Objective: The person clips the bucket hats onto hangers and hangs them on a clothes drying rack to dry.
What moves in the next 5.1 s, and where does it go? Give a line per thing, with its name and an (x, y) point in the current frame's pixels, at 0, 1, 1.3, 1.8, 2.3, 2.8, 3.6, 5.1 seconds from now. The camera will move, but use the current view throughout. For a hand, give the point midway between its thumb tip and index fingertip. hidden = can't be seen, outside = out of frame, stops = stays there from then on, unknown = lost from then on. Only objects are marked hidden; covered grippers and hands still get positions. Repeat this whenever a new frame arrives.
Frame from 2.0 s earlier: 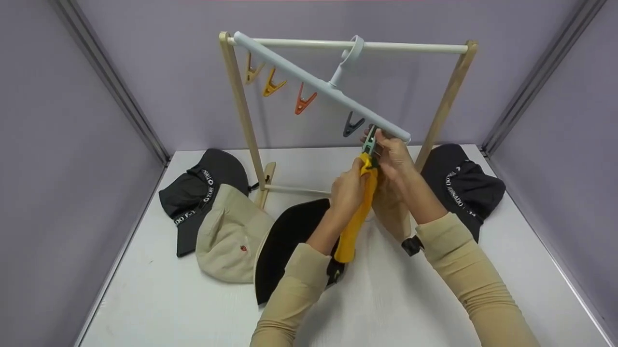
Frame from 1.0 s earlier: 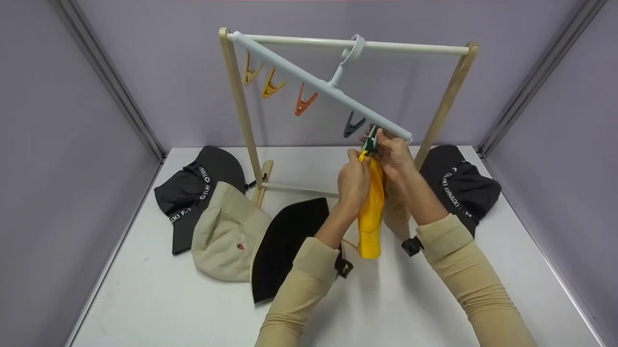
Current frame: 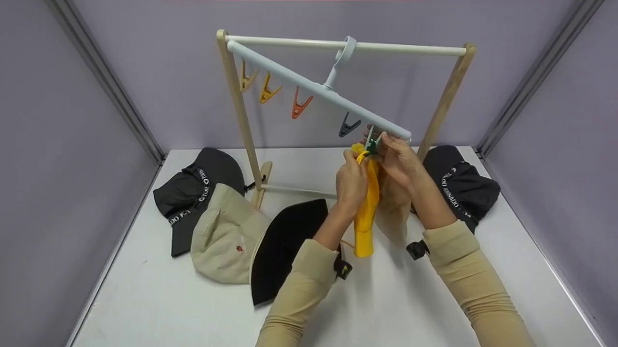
yellow bucket hat: (368, 202) (367, 198) (365, 197) (359, 175) (361, 174) (355, 166) (352, 162) (352, 162)
dark gray bucket hat with lettered band: (460, 190) (460, 190) (460, 190) (460, 190) (460, 190) (458, 200) (455, 212) (432, 245)
left hand: (361, 157) (363, 159) (360, 161) (356, 173) (360, 187) (369, 217) (412, 247) (381, 264)
right hand: (375, 130) (374, 129) (374, 131) (377, 139) (402, 153) unknown

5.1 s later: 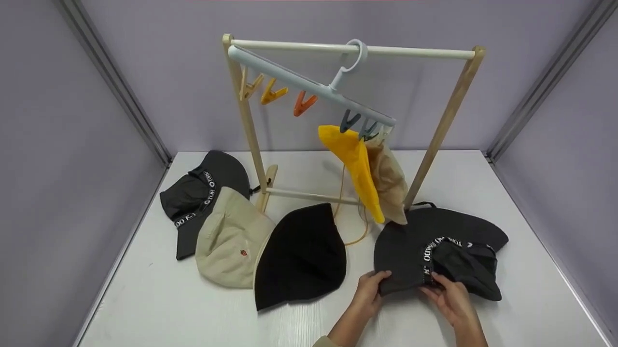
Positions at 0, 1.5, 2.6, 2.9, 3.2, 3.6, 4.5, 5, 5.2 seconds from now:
dark gray bucket hat with lettered band: (439, 253) (398, 255) (400, 252) (398, 253) (400, 245) (393, 240) (365, 247) (355, 238) (356, 238)
left hand: (387, 271) (333, 260) (367, 262) (361, 250) (358, 243) (357, 235) (353, 223) (334, 215) (334, 218)
right hand: (432, 271) (419, 282) (444, 263) (425, 267) (431, 255) (426, 233) (358, 206) (337, 185) (333, 182)

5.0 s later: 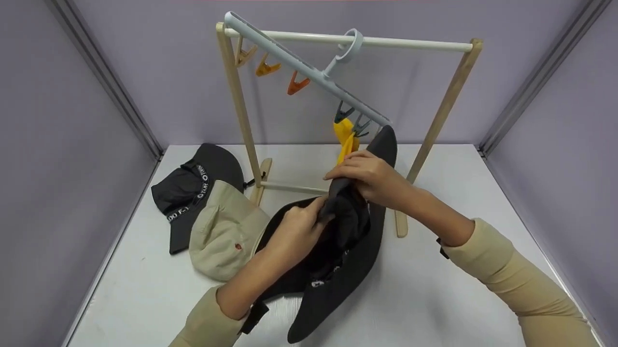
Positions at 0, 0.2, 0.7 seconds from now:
dark gray bucket hat with lettered band: (352, 231) (353, 231) (338, 219)
right hand: (334, 178) (330, 175) (312, 166)

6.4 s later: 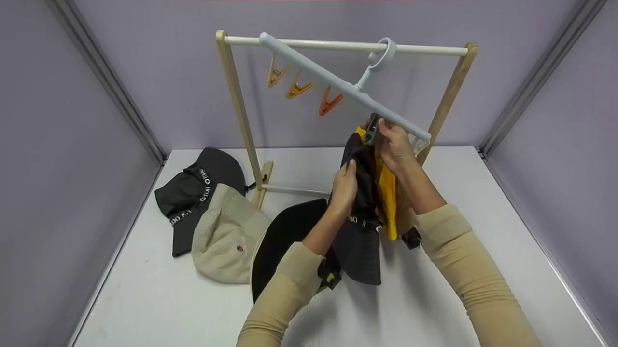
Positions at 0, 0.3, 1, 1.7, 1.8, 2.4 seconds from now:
dark gray bucket hat with lettered band: hidden (364, 205) (377, 204) (372, 201) (367, 203) (365, 202)

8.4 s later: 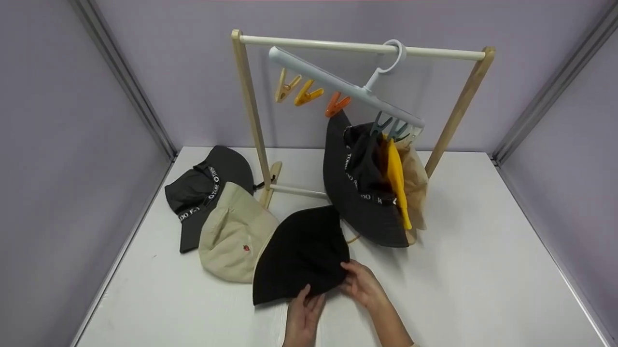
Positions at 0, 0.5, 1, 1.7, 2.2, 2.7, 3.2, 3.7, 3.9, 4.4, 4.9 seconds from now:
plain black bucket hat: (301, 254) (300, 253) (298, 250) (295, 246) (295, 246) (323, 245) (328, 246) (333, 255) (337, 255) (333, 251) (331, 250)
left hand: (305, 286) (322, 297) (313, 274) (304, 251) (310, 235) (304, 223) (308, 222) (326, 227) (329, 226) (319, 217) (314, 218)
right hand: (337, 262) (336, 260) (332, 257) (325, 233) (326, 220) (323, 209) (325, 205) (319, 211) (320, 211) (322, 205) (328, 134)

